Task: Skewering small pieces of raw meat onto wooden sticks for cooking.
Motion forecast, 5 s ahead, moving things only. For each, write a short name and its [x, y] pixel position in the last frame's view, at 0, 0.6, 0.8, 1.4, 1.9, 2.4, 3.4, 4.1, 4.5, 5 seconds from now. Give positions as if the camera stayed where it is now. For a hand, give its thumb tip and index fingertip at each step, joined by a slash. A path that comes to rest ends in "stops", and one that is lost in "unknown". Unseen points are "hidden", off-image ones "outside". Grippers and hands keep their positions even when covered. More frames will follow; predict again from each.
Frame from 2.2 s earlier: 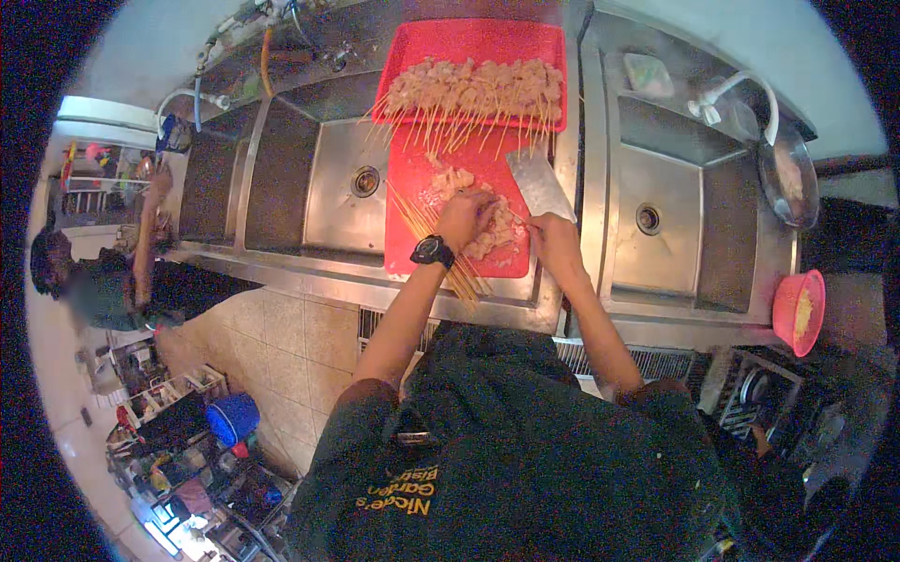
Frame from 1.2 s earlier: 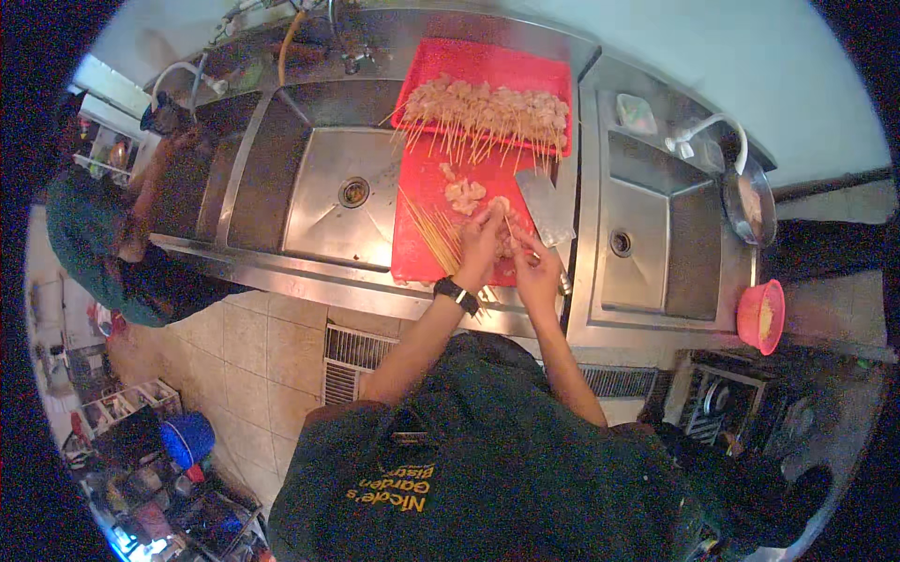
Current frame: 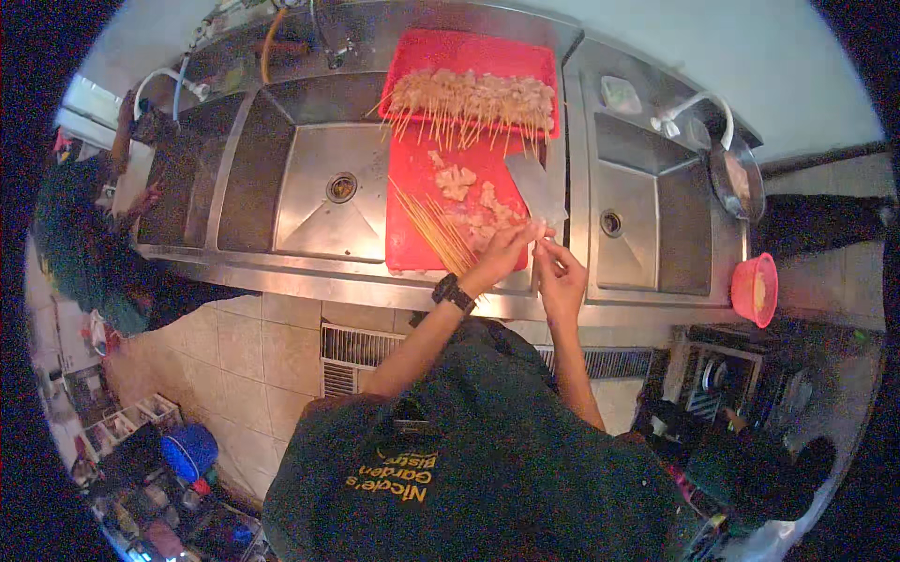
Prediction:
wooden skewer: [543, 249] [523, 274] [516, 260] [525, 234] [535, 227] [546, 188] [565, 218] [560, 218] stops
small raw meat piece: [540, 228] [515, 269] [513, 258] [523, 231] [534, 225] [547, 191] [565, 213] [559, 213] stops
pale raw meat chunk: [464, 177] [464, 177] [464, 177] [465, 173] [481, 164] [510, 129] [549, 167] [557, 167] [557, 175] [551, 173]
left hand: [537, 229]/[549, 227] [485, 244]/[489, 227] [470, 239]/[473, 229] [473, 186]/[468, 171] [486, 171]/[489, 165] [513, 133]/[530, 129] [552, 178]/[565, 179] [535, 158]/[558, 150] [551, 174]/[563, 171] [545, 176]/[561, 170]
right hand: [539, 251]/[541, 241] [530, 276]/[530, 267] [528, 269]/[527, 262] [527, 235]/[530, 227] [541, 243]/[545, 236] [560, 214]/[562, 200] [572, 234]/[577, 220] [564, 236]/[567, 221] [565, 241]/[568, 230] [559, 239]/[563, 228]

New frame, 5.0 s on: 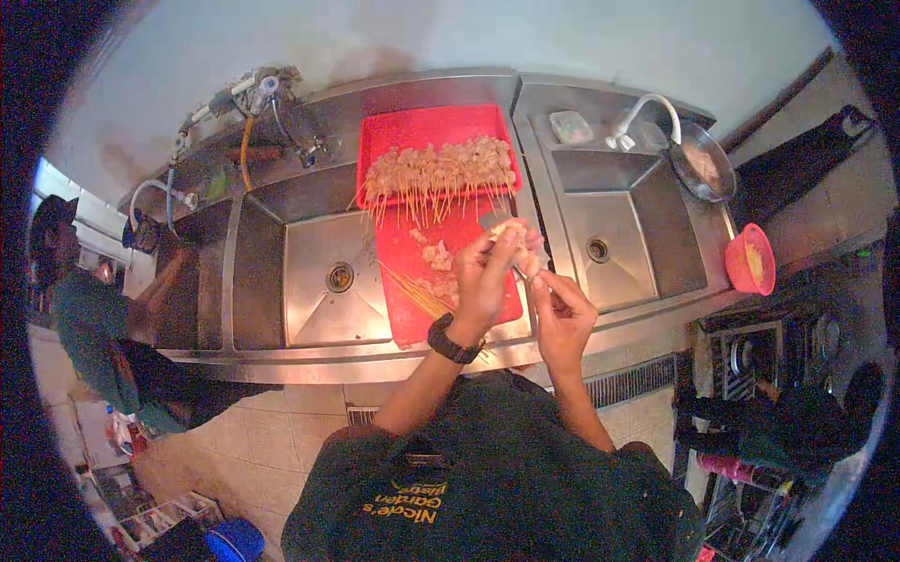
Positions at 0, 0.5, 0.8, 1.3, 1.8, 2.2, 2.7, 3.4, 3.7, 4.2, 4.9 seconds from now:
wooden skewer: [532, 268] [524, 265] [526, 263] [529, 264] [532, 266] [530, 267] [544, 280] [571, 311] [572, 317] [549, 309] [506, 300]
small raw meat piece: [530, 266] [523, 262] [525, 260] [528, 262] [529, 263] [528, 263] [543, 275] [570, 307] [570, 313] [548, 307] [506, 300]
pale raw meat chunk: [509, 230] [498, 226] [507, 230] [516, 239] [523, 242] [523, 243] [539, 260] [566, 294] [565, 300] [539, 295] [494, 287]
pink raw meat chunk: hidden hidden hidden hidden hidden hidden [437, 257] [437, 257] [457, 255] [460, 257] [474, 252]
left hand: [507, 233]/[520, 222] [480, 218]/[502, 204] [479, 226]/[500, 210] [495, 228]/[516, 223] [507, 229]/[526, 228] [511, 231]/[526, 228] [536, 255]/[542, 247] [529, 304]/[525, 278] [471, 264]/[471, 252] [470, 259]/[475, 251] [461, 255]/[471, 248]
right hand: [535, 283]/[537, 273] [528, 280]/[530, 270] [533, 279]/[535, 266] [539, 278]/[540, 267] [534, 278]/[534, 268] [532, 277]/[527, 271] [543, 284]/[535, 289] [570, 323]/[564, 329] [573, 324]/[567, 333] [551, 320]/[546, 323] [517, 311]/[516, 303]

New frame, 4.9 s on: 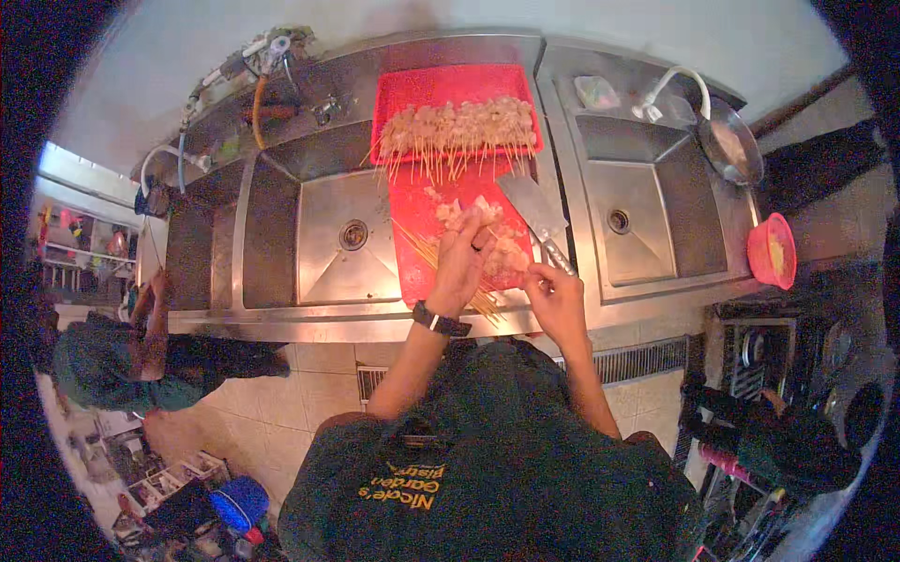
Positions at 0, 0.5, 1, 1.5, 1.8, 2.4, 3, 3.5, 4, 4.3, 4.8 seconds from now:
pink raw meat chunk: [487, 211] [499, 213] [494, 212] [499, 212] [493, 212] [499, 212] [496, 212] [492, 211] [500, 209] stops
left hand: [475, 213]/[485, 207] [484, 213]/[497, 215] [479, 211]/[493, 206] [492, 215]/[507, 210] [475, 208]/[494, 202] [495, 213]/[508, 211] [474, 204]/[497, 210] [479, 205]/[505, 209] [488, 205]/[516, 217] stops
right hand: [530, 276]/[530, 267] [535, 272]/[540, 261] [534, 270]/[537, 260] [536, 274]/[539, 263] [545, 272]/[547, 259] [540, 272]/[542, 259] [546, 270]/[547, 260] [540, 274]/[540, 265] [537, 276]/[531, 262] [535, 276]/[530, 264] [531, 276]/[525, 275]

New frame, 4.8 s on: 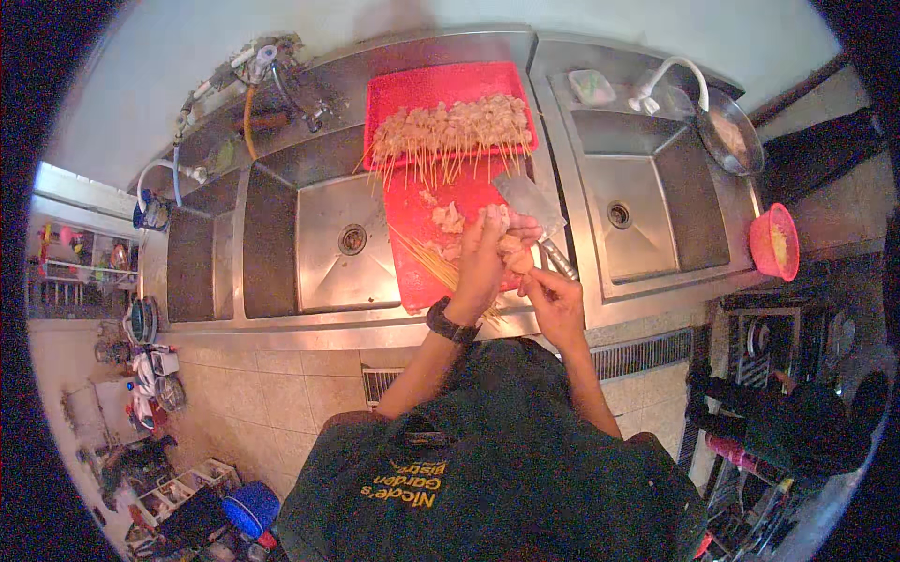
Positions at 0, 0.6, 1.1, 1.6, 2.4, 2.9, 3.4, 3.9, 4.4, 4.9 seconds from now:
wooden skewer: [523, 267] [531, 264] [529, 259] [524, 257] [510, 254] [482, 114] [474, 128] hidden hidden hidden
wooden skewer: hidden hidden hidden hidden hidden hidden hidden [469, 290] [483, 304] [529, 322]
small raw meat piece: [522, 264] [531, 260] [528, 255] [524, 254] [509, 250] [477, 113] hidden hidden hidden hidden
pale raw meat chunk: [512, 249] [527, 250] [525, 245] [519, 244] [500, 237] [466, 110] hidden hidden hidden hidden
pink raw meat chunk: [498, 218] [520, 228] [520, 224] [508, 217] [485, 220] [454, 107] hidden hidden hidden hidden
left hand: [488, 208]/[518, 217] [506, 213]/[535, 227] [508, 208]/[538, 213] [512, 219]/[520, 209] [492, 240]/[488, 219] [395, 292]/[403, 282] [364, 324]/[373, 315] [452, 300]/[452, 289] [467, 302]/[469, 294] [524, 317]/[519, 310]
right hand: [529, 279]/[523, 279] [528, 274]/[525, 275] [526, 269]/[518, 268] [521, 265]/[516, 267] [516, 275]/[516, 267] [475, 121]/[479, 114] [463, 122]/[474, 113] [488, 304]/[495, 296] [506, 310]/[509, 306] [542, 334]/[535, 330]

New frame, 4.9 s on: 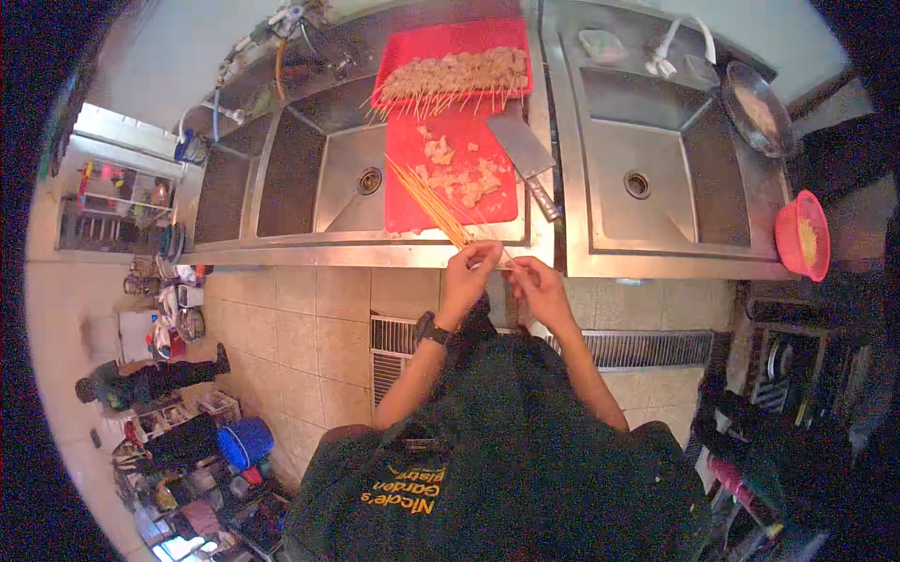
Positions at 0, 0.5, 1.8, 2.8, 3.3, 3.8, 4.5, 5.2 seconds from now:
wooden skewer: [502, 256] [551, 261] [482, 177] [473, 156] [472, 167] [468, 164] [459, 155] [441, 161]
raw meat piece: [471, 192] [472, 185] [446, 136] [445, 135] [449, 152] [440, 146] [431, 133] [404, 135]
raw meat chunk: hidden [461, 183] [437, 135] [432, 128] [430, 137] [424, 130] [424, 124] [393, 125]
left hand: [495, 248]/[495, 243] [476, 187]/[472, 177] [448, 142]/[449, 134] [423, 130]/[441, 121] [426, 139]/[442, 133] [421, 130]/[438, 128] [421, 124]/[439, 124] [382, 128]/[401, 117]
right hand: [514, 270]/[509, 267] [559, 275]/[554, 265] [497, 200]/[493, 181] [496, 183]/[488, 164] [506, 196]/[492, 173] [495, 193]/[484, 169] [474, 176]/[468, 157] [458, 187]/[456, 173]

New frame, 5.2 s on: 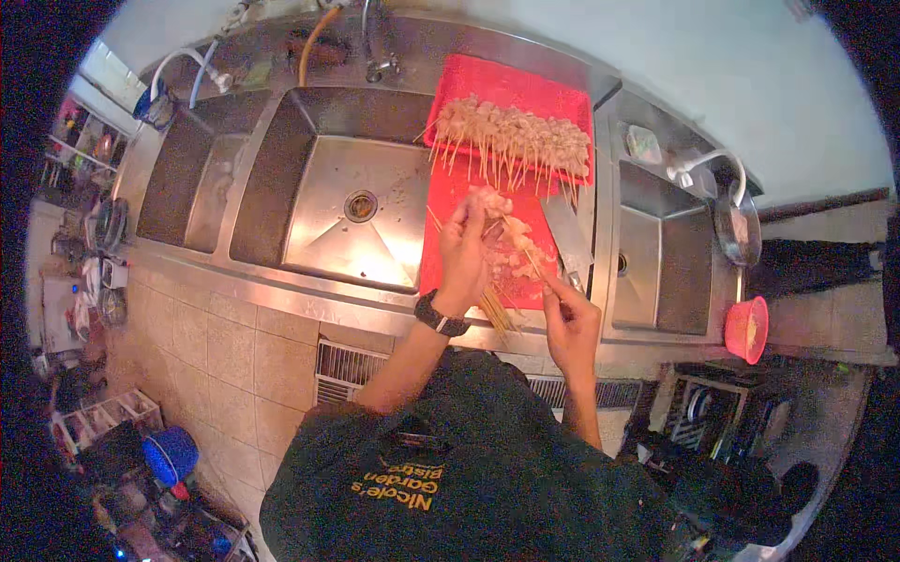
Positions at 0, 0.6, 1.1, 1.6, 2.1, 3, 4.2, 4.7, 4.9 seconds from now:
wooden skewer: [532, 260] [543, 265] [560, 286] [561, 288] [559, 283] [555, 285] [545, 286] [565, 274] [553, 272]
raw meat piece: [515, 229] [529, 240] [546, 258] [553, 264] [555, 257] [556, 255] [526, 256] [557, 242] [542, 239]
raw meat chunk: [487, 200] [512, 217] [536, 231] [548, 243] [552, 236] [554, 239] [510, 223] [493, 218] [491, 219]
left hand: [477, 200]/[494, 191] [500, 215]/[517, 210] [520, 228]/[536, 226] [536, 240]/[551, 244] [544, 239]/[546, 231] [547, 248]/[548, 239] [510, 227]/[517, 213] [504, 250]/[502, 226] [532, 250]/[540, 242]
right hand: [548, 296]/[545, 278] [556, 294]/[557, 272] [576, 313]/[575, 292] [572, 316]/[569, 295] [563, 306]/[564, 285] [555, 310]/[556, 288] [561, 316]/[559, 297] [574, 298]/[573, 287] [559, 298]/[556, 288]

